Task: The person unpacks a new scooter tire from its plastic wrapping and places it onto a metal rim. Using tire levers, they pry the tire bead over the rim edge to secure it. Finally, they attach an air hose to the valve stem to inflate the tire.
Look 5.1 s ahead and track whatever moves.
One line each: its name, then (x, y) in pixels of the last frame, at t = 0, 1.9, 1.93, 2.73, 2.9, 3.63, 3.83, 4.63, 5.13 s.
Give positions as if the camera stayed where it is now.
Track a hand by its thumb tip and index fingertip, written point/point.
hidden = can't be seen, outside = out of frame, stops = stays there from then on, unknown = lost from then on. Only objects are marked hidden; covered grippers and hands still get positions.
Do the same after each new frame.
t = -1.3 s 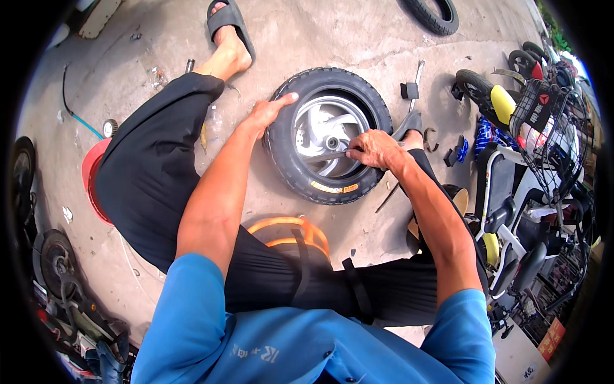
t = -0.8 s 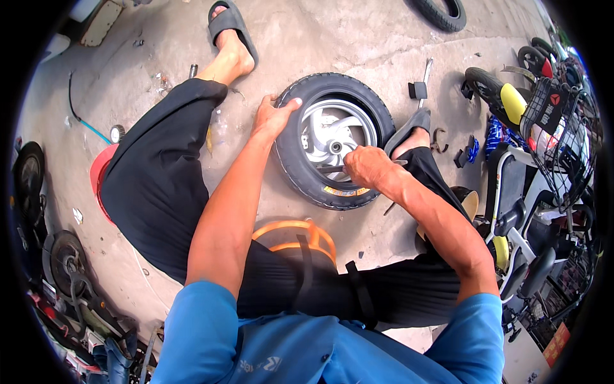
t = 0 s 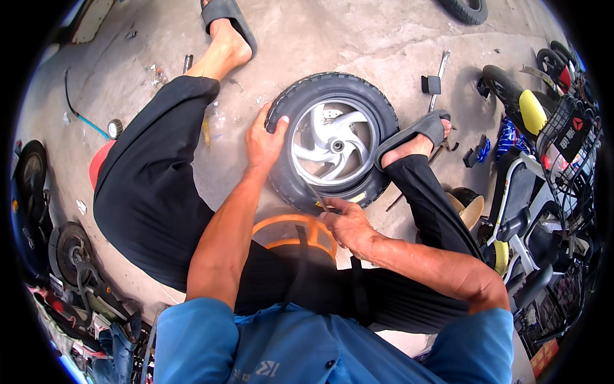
dark steel tire lever: (321, 202) (382, 157) (384, 158) (364, 172) (357, 166) (333, 158) (330, 160) (341, 156) (310, 201)
left hand: (285, 118)/(268, 104) (284, 149)/(267, 160) (287, 156)/(274, 166) (293, 167)/(295, 164) (289, 168)/(292, 163) (278, 163)/(282, 158) (279, 165)/(275, 159) (285, 108)/(263, 98) (281, 115)/(261, 104)
right hand: (322, 216)/(319, 209) (413, 185)/(416, 176) (414, 186)/(417, 177) (389, 171)/(402, 172) (378, 162)/(392, 161) (349, 150)/(363, 148) (347, 153)/(361, 148) (375, 146)/(380, 141) (324, 215)/(320, 215)

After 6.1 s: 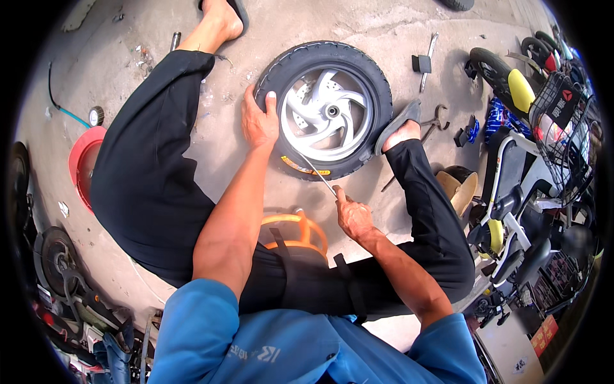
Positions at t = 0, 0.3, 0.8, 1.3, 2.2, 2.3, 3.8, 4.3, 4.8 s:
scooter wheel with black tire and silver rim: (324, 110) (314, 107) (315, 100) (311, 90) (303, 86) (304, 87) (295, 90) (295, 90) (280, 84)
dark steel tire lever: (321, 178) (355, 194) (446, 241) (399, 249) (377, 217) stops
tan plastic tool bin: (457, 190) (457, 190) (457, 190) (457, 190) (445, 211) (446, 213) (437, 205) stops
left hand: (273, 93)/(251, 85) (260, 88)/(240, 82) (273, 99)/(230, 92) (279, 122)/(243, 116) (278, 63)/(245, 62) (283, 50)/(248, 47) (303, 20)/(259, 10) (298, 23)/(253, 14) (260, 84)/(221, 83)
right hand: (339, 206)/(337, 189) (341, 192)/(342, 187) (440, 280)/(445, 272) (384, 264)/(381, 262) (407, 212)/(410, 212) (408, 211)/(410, 211) (411, 209)/(412, 204) (416, 199)/(418, 196) (416, 204)/(415, 202)

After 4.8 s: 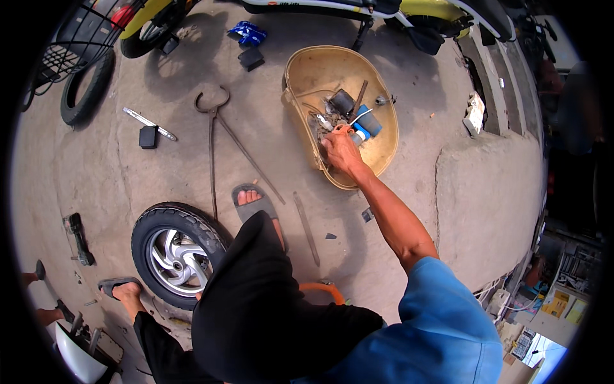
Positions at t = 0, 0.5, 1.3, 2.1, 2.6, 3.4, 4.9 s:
scooter wheel with black tire and silver rim: (179, 256) (186, 257) (184, 256) (188, 253) (189, 253) (183, 257) (178, 271)
dark steel tire lever: (306, 228) (306, 228) (306, 228) (306, 228) hidden hidden (163, 224)
rusty metal pliers: hidden hidden hidden (318, 100) (214, 150) (190, 131) (190, 131)
left hand: (171, 283)/(172, 297) (203, 292)/(202, 307) (203, 290)/(202, 307) (203, 287)/(200, 304) (194, 290)/(182, 299) (168, 280)/(146, 278) (166, 277)/(150, 280)
right hand: (326, 147)/(325, 144) (311, 127)/(322, 121) (315, 137)/(319, 132) (328, 98)/(331, 97) (213, 140)/(218, 130) (348, 218)/(353, 206) (159, 240)/(161, 224)

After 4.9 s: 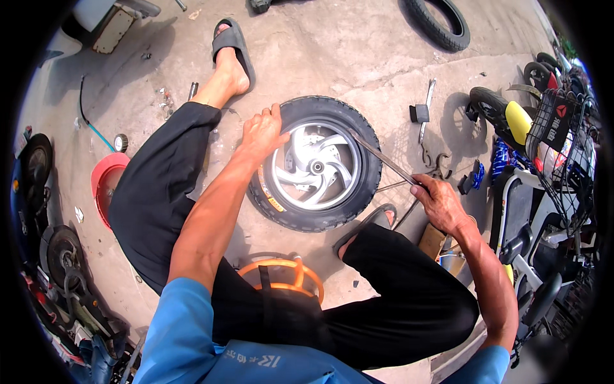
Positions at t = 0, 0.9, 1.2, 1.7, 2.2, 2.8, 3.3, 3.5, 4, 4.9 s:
dark steel tire lever: (389, 161) (349, 98) (317, 59) (298, 77) (295, 76) (293, 74) (288, 71) (288, 70) (290, 74) (392, 138)
rusty metal pliers: (426, 156) (426, 156) (427, 155) (428, 154) (429, 160) (312, 106) (292, 104) (291, 104) (305, 114) (305, 114)
left hand: (285, 137)/(273, 112) (287, 130)/(278, 100) (320, 103)/(294, 87) (300, 87)/(292, 93) (303, 91)/(295, 91) (307, 90)/(296, 92) (310, 90)/(295, 93) (308, 85)/(299, 92) (302, 83)/(300, 92) (391, 177)/(385, 171)
right hand: (414, 188)/(415, 180) (336, 103)/(334, 108) (310, 34)/(320, 38) (420, 157)/(424, 154) (428, 165)/(436, 164) (317, 121)/(323, 103) (301, 124)/(302, 102) (301, 122)/(304, 102) (310, 134)/(315, 112) (420, 139)/(428, 137)

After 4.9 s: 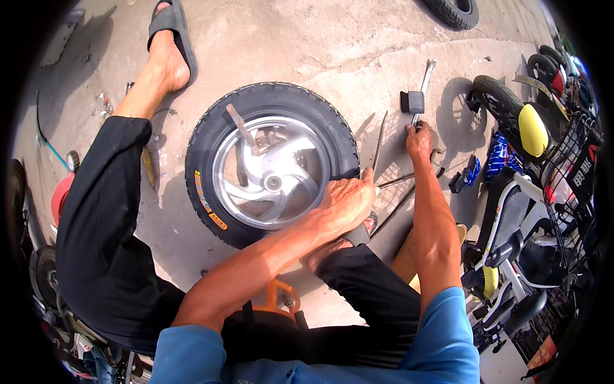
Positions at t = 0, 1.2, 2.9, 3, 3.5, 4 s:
scooter wheel with black tire and silver rim: (272, 167) (282, 164) (285, 164) (286, 164) (280, 166) (276, 156)
shiny silver tire lever: (421, 93) (301, 189) (249, 235) (230, 246) (218, 246) (202, 246)
left hand: (374, 190)/(367, 179) (250, 131)/(226, 96) (236, 127)/(217, 108) (235, 127)/(216, 107) (232, 131)/(213, 109) (237, 92)/(233, 81)
right hand: (414, 128)/(424, 127) (320, 195)/(340, 192) (235, 254)/(245, 248) (212, 257)/(235, 246) (198, 257)/(223, 245) (187, 248)/(208, 244)

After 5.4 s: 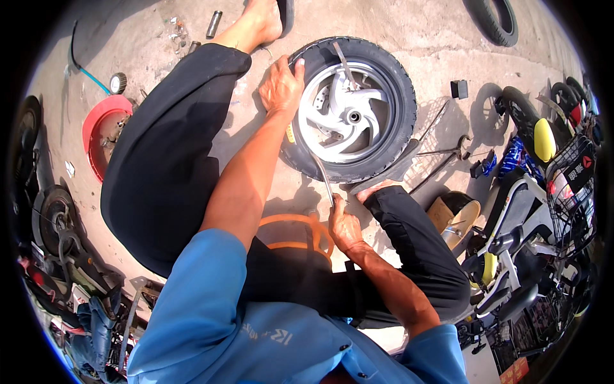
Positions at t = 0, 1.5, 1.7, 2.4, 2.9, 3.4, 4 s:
shiny silver tire lever: (328, 190) (384, 182) (366, 196) (357, 191) (354, 201) (354, 199) (319, 187)
left hand: (302, 62)/(285, 57) (302, 62)/(285, 57) (302, 63)/(285, 59) (306, 97)/(268, 79) (325, 100)/(317, 74) (319, 84)/(290, 67) (321, 75)/(311, 36)
right hand: (332, 214)/(336, 195) (393, 194)/(383, 178) (373, 220)/(372, 198) (355, 209)/(360, 187) (351, 214)/(357, 192) (350, 211)/(357, 189) (315, 203)/(322, 179)

